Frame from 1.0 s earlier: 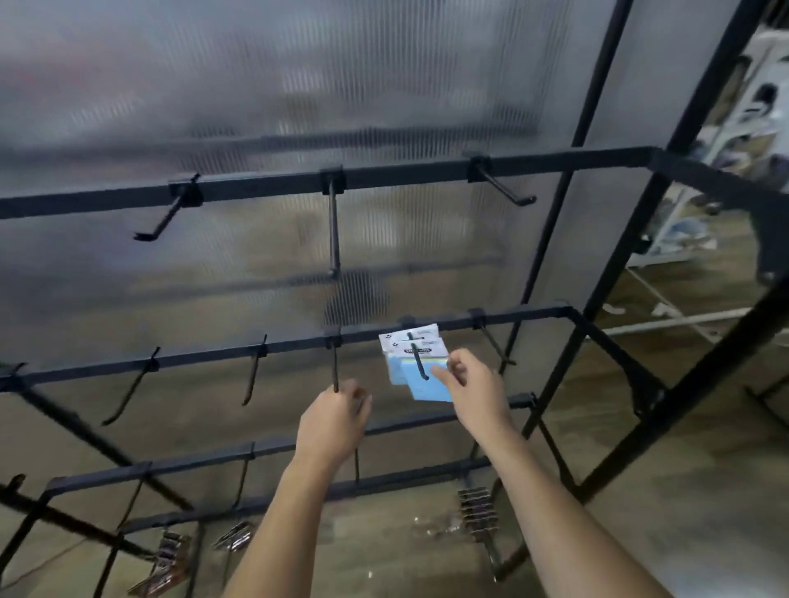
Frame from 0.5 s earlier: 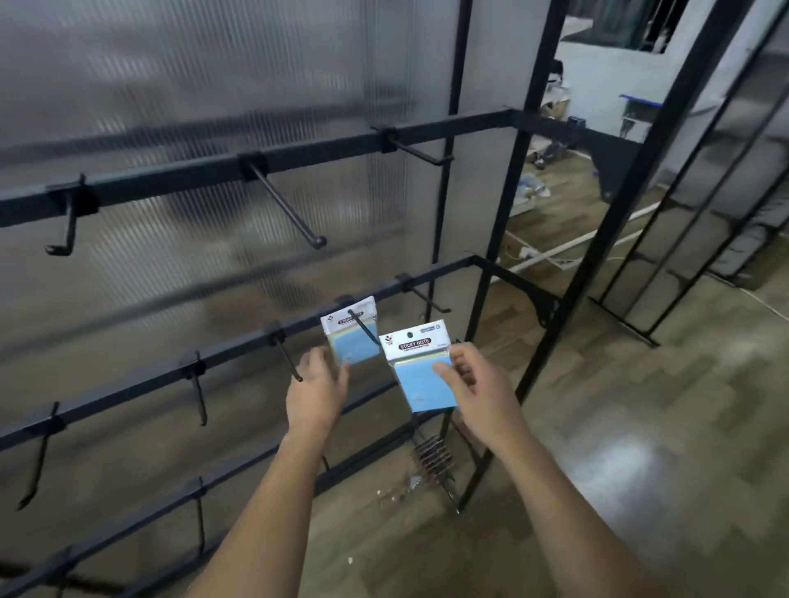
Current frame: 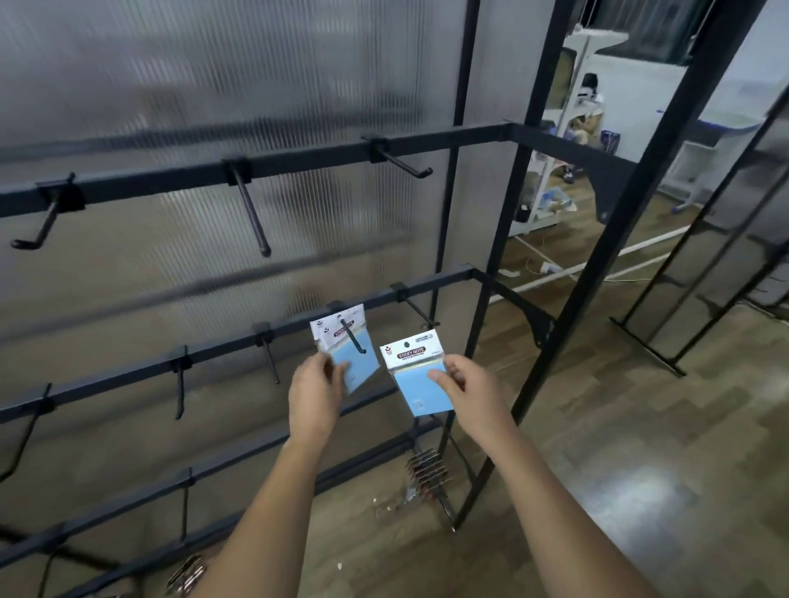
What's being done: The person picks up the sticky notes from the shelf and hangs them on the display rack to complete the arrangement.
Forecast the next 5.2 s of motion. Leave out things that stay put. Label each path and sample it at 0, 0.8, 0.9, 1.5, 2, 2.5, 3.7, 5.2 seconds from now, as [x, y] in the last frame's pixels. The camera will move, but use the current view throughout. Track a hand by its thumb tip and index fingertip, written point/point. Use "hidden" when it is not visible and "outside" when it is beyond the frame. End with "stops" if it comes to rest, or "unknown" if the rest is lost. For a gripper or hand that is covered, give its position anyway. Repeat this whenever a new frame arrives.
blue sticky note pack: [420, 374] [415, 363] [418, 363] [433, 402] [693, 499] outside outside outside
blue sticky note pack: [348, 349] [351, 344] [350, 337] [351, 404] [621, 481] outside outside outside
blue sticky note pack: hidden hidden hidden [345, 373] [577, 422] outside outside outside
left hand: [344, 363]/[337, 376] [333, 360]/[308, 350] [341, 358]/[321, 342] [353, 407]/[345, 401] [574, 458]/[559, 447] outside outside outside
right hand: [431, 376]/[436, 369] [425, 360]/[426, 359] [428, 364]/[429, 360] [455, 401]/[453, 398] [702, 507]/[697, 527] outside outside outside

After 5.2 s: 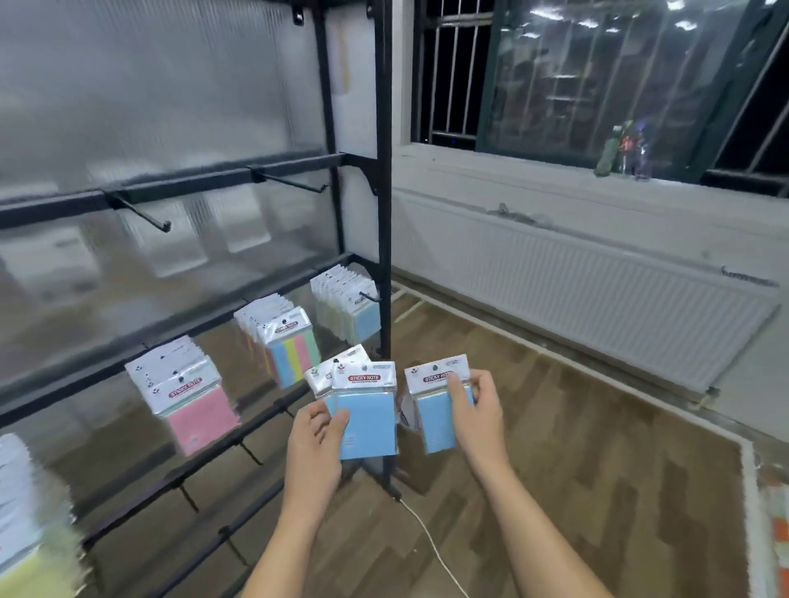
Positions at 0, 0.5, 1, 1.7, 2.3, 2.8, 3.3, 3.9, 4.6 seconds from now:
blue sticky note pack: [439, 404] [397, 319] [390, 310] [391, 283] [391, 283] hidden hidden hidden hidden
blue sticky note pack: [366, 412] [365, 302] [387, 295] [434, 296] [426, 286] [411, 279] [414, 275] [414, 275] hidden
blue sticky note pack: [330, 385] [319, 317] [323, 329] [368, 332] [365, 342] [364, 337] [384, 340] [402, 326] [383, 322]
left hand: [344, 412]/[333, 403] [336, 341]/[325, 337] [345, 343]/[335, 340] [377, 343]/[374, 344] [352, 349]/[356, 352] [351, 344]/[356, 345] [371, 347]/[374, 349] [366, 349]/[360, 346] [358, 334]/[354, 331]
right hand: [454, 379]/[454, 383] [400, 305]/[399, 313] [382, 298]/[383, 309] [394, 313]/[397, 324] [390, 297]/[392, 306] [378, 290]/[387, 303] [394, 314]/[394, 315] [398, 300]/[396, 306] [378, 298]/[382, 314]

